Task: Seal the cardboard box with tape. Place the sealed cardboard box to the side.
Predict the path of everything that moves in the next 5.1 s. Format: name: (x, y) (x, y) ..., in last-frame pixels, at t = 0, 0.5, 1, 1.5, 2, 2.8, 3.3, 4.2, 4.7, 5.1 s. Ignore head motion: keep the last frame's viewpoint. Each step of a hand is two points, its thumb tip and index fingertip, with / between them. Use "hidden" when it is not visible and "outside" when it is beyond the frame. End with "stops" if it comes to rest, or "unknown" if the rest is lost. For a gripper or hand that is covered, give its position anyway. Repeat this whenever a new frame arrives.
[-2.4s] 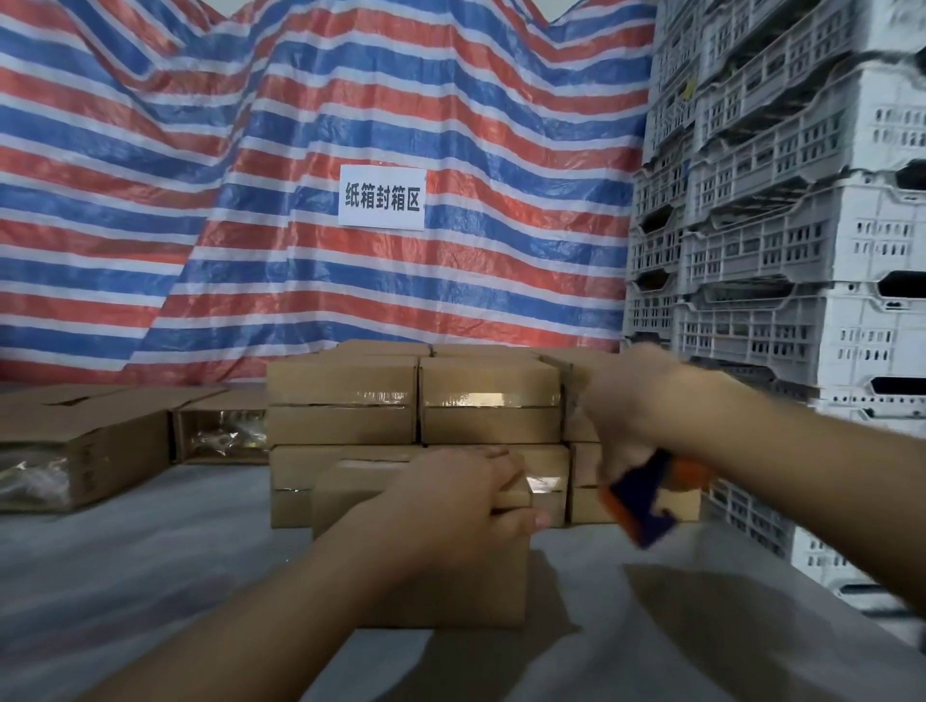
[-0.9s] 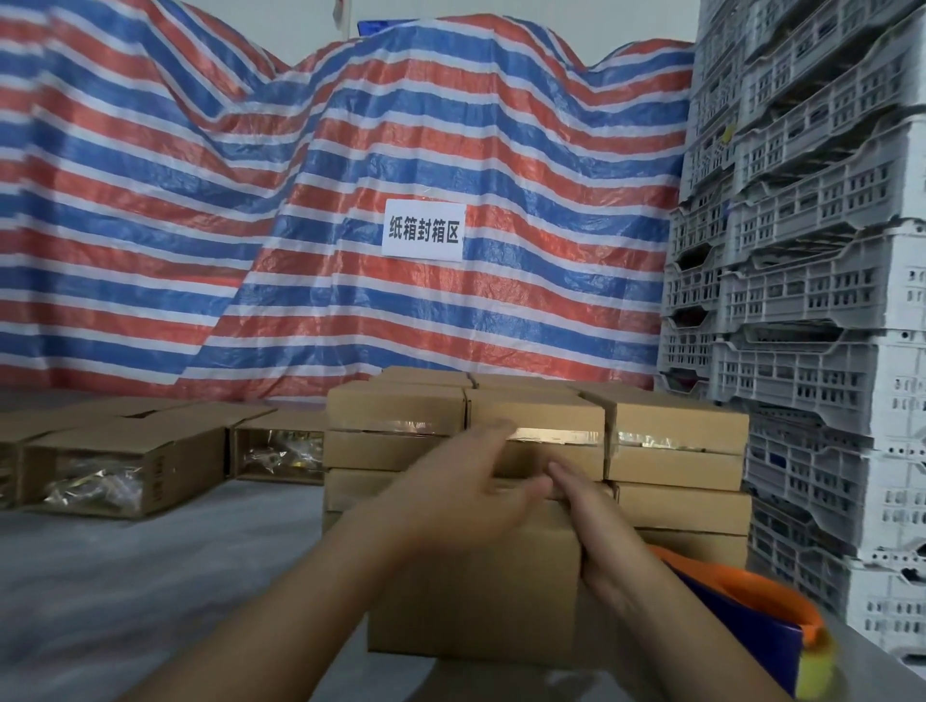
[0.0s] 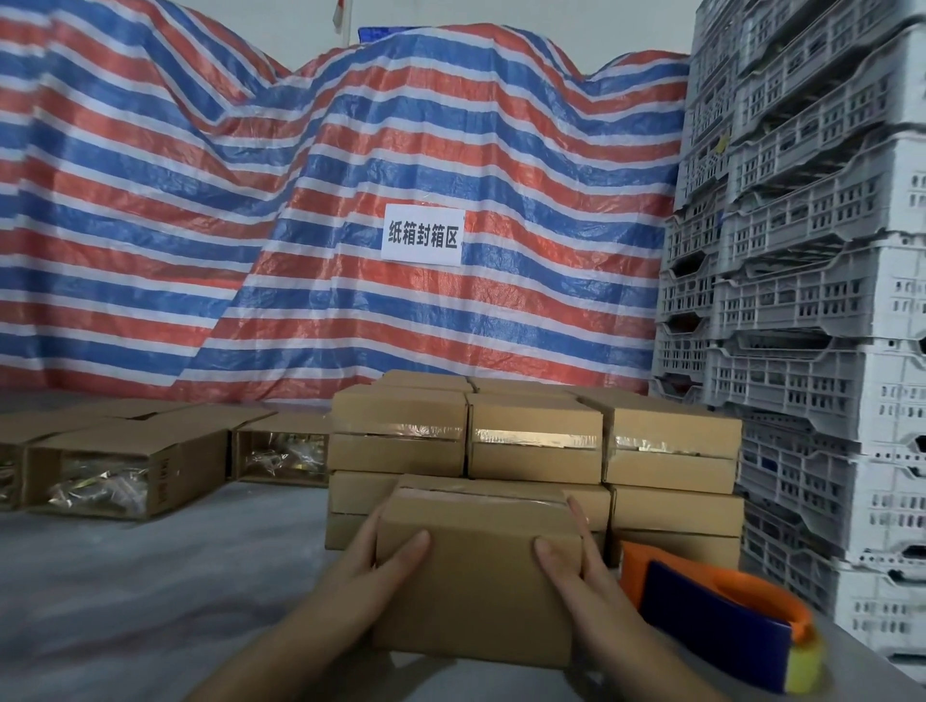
small brown cardboard box: (477, 572) (482, 473) (451, 289) (431, 316) (426, 346) (422, 356) stops
left hand: (428, 532)/(413, 496) (409, 429)/(411, 407) (392, 244)/(392, 260) (401, 290)/(402, 298) (395, 318)/(392, 330) (370, 262)/(372, 293) (390, 385)/(387, 432) (335, 473)/(337, 494) (120, 433)/(124, 446) (56, 449)/(77, 489)
right hand: (543, 527)/(566, 493) (557, 422)/(545, 416) (508, 274)/(505, 279) (465, 294)/(457, 306) (462, 330)/(456, 344) (492, 290)/(492, 300) (483, 415)/(488, 438) (406, 471)/(417, 508) (170, 454)/(192, 449) (120, 463)/(143, 437)

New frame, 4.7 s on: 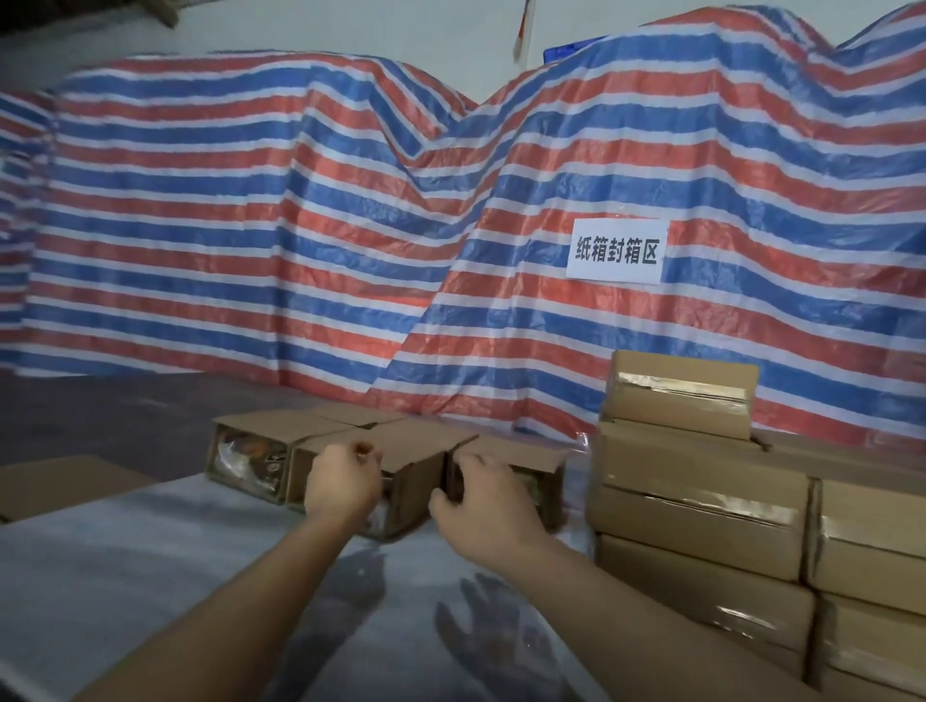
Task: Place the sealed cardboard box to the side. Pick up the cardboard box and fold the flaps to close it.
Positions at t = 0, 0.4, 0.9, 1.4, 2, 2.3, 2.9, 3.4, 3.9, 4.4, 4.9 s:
small brown cardboard box: (373, 481) (355, 479) (359, 471) (438, 460) outside outside outside outside outside outside outside
left hand: (374, 448)/(375, 461) (321, 456)/(331, 496) (286, 440)/(285, 457) (363, 387)/(367, 392) (696, 489)/(707, 492) (767, 523)/(784, 549) (782, 523)/(801, 558) (773, 519)/(777, 546) (720, 516)/(751, 533) (721, 546)/(810, 622) (755, 562)/(832, 625)
right hand: (432, 485)/(445, 479) (368, 478)/(383, 452) (401, 462)/(400, 459) (502, 404)/(497, 408) (869, 531)/(845, 568) outside/(904, 604) (874, 550)/outside (864, 648)/(874, 659) outside outside outside

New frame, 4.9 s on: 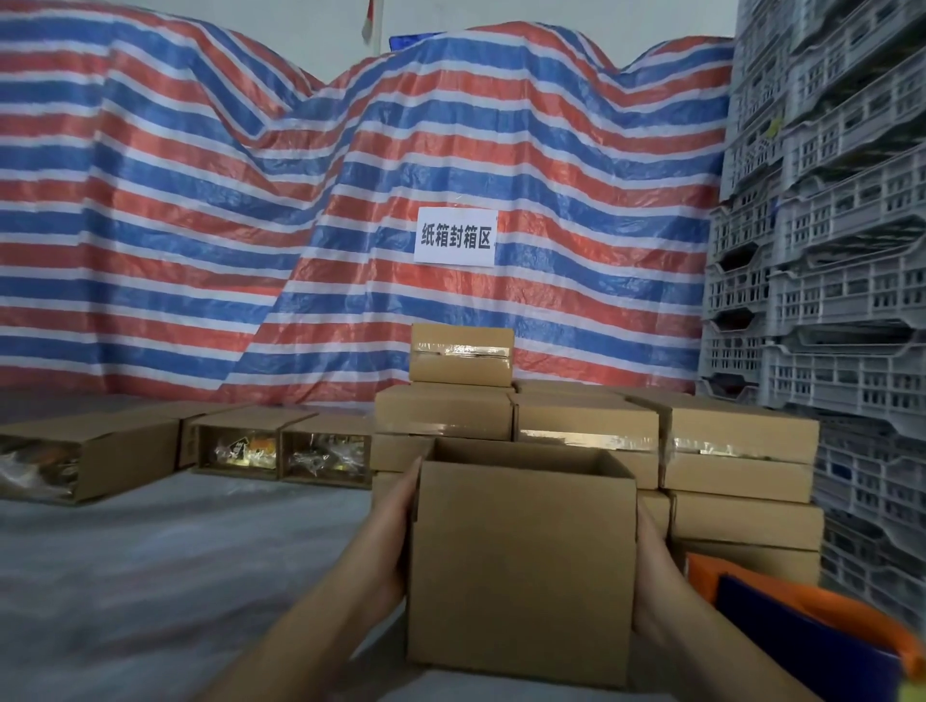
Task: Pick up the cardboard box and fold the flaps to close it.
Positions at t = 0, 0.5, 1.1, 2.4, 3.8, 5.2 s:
small brown cardboard box: (521, 564) (519, 564) (519, 567) (517, 571) (516, 582) (515, 587)
orange and blue tape dispenser: (803, 634) (803, 634) (803, 634) (803, 634) (803, 634) (757, 591)
left hand: (429, 459)/(469, 489) (413, 459)/(455, 466) (415, 436)/(474, 456) (454, 478)/(452, 434) (484, 480)/(470, 433) (576, 501)/(547, 472)
right hand: (607, 483)/(582, 530) (608, 480)/(571, 523) (604, 486)/(581, 537) (589, 482)/(585, 465) (580, 497)/(558, 488) (713, 547)/(782, 606)

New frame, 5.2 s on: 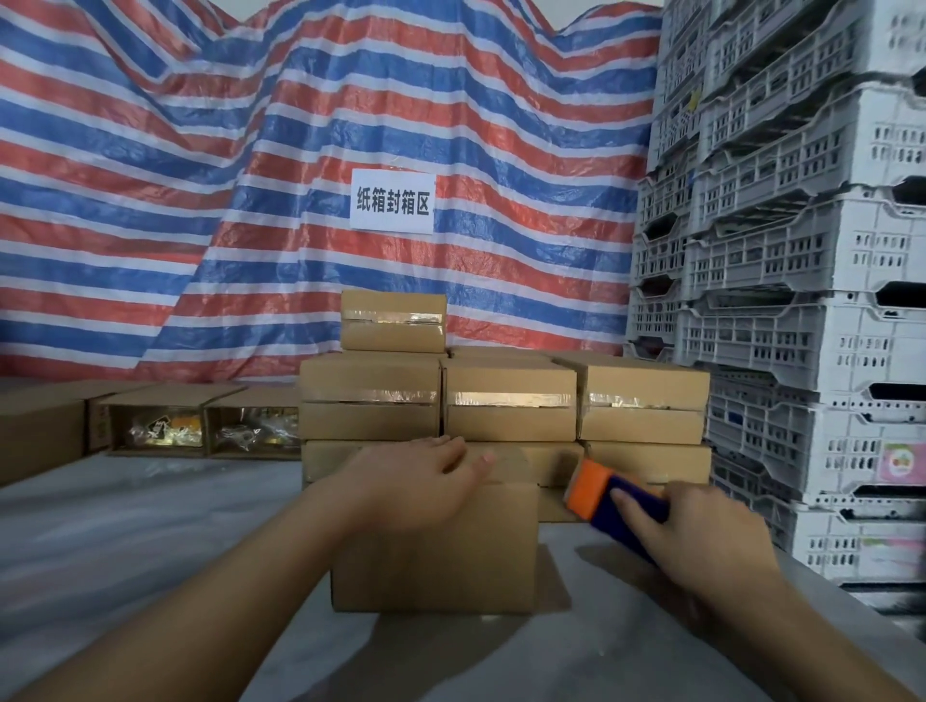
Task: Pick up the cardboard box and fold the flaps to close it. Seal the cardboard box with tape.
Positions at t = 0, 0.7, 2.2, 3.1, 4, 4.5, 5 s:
orange and blue tape dispenser: (629, 514) (468, 390) (441, 409) (422, 419) (421, 414) (520, 418) (534, 419)
left hand: (492, 453)/(471, 430) (359, 356)/(421, 407) (319, 450)/(325, 457) (343, 474)/(336, 509) (359, 464)/(365, 439) (361, 459)/(363, 431) (446, 479)/(417, 436)
right hand: (614, 486)/(668, 530) (460, 325)/(461, 348) (390, 366)/(419, 394) (373, 383)/(408, 398) (379, 382)/(413, 400) (473, 390)/(503, 404) (466, 390)/(502, 409)

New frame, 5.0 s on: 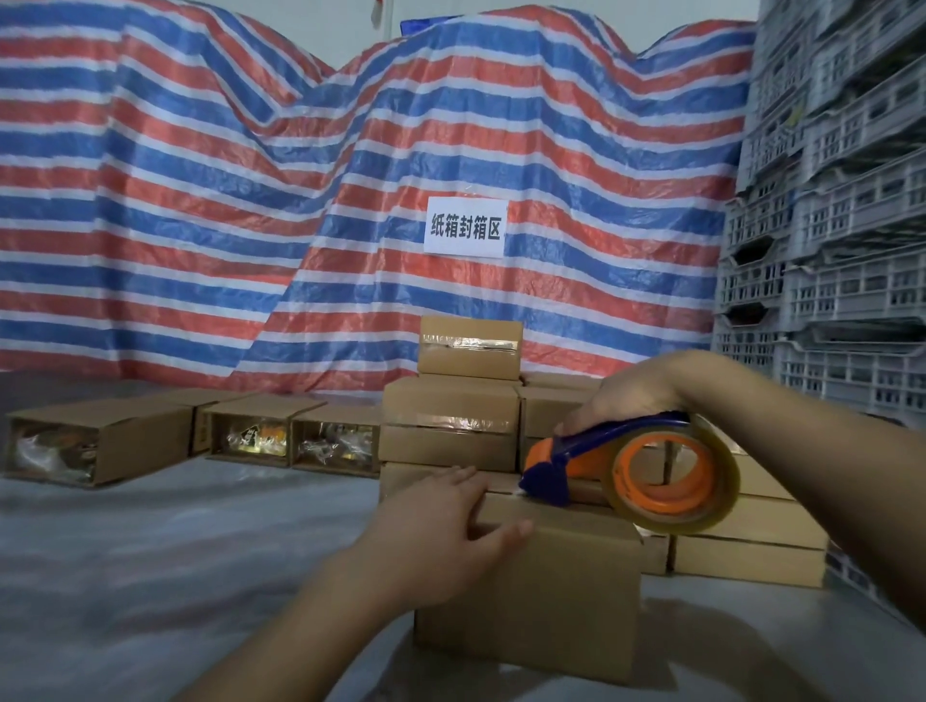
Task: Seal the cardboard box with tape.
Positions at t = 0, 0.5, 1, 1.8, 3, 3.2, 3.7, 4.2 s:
orange and blue tape dispenser: (637, 468) (716, 503) (740, 490) (816, 518) (756, 609) (799, 621) stops
left hand: (532, 520)/(497, 469) (526, 525)/(503, 457) (616, 546)/(568, 477) (656, 568)/(627, 481) (659, 566)/(640, 496) (658, 567)/(635, 506) (652, 574)/(623, 466) (460, 428)/(444, 412)
right hand: (550, 425)/(587, 446) (627, 437)/(646, 470) (653, 422)/(675, 461) (725, 439)/(760, 486) (709, 580)/(775, 607) (682, 485)/(718, 538) (622, 455)/(576, 473) (629, 450)/(604, 457)

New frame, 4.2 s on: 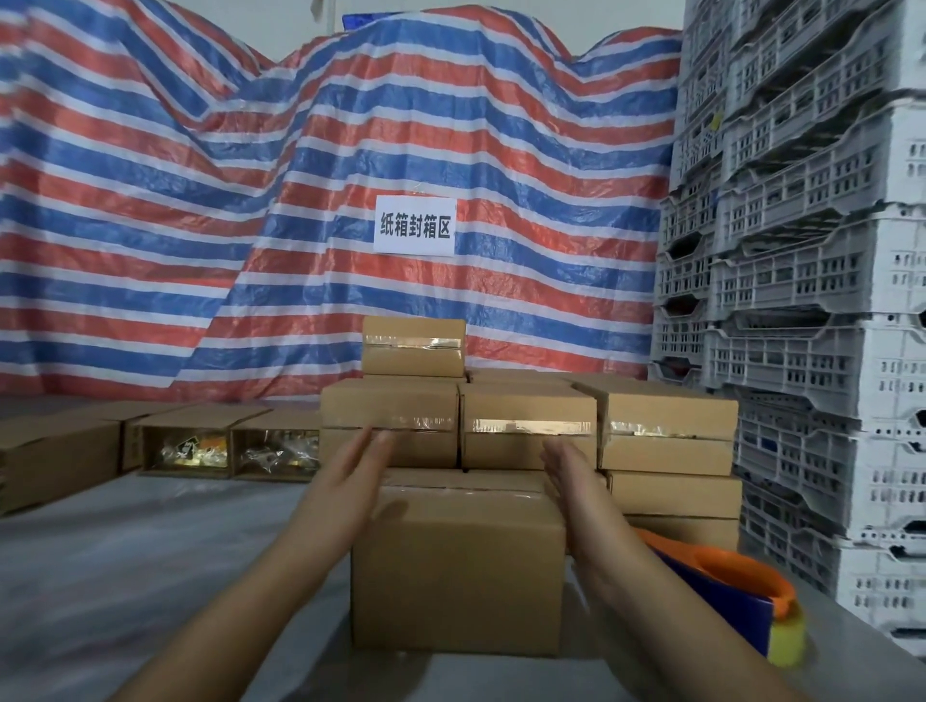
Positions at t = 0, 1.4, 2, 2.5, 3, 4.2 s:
small brown cardboard box: (459, 569) (464, 545) (546, 292) (534, 321) (525, 349) (520, 338)
left hand: (388, 427)/(379, 413) (404, 525)/(383, 472) (497, 245)/(488, 254) (495, 280)/(477, 293) (490, 317)/(485, 332) (476, 253)/(474, 275)
right hand: (557, 439)/(539, 447) (511, 531)/(541, 473) (593, 254)/(597, 283) (559, 277)/(572, 300) (541, 315)/(554, 336) (558, 264)/(560, 284)

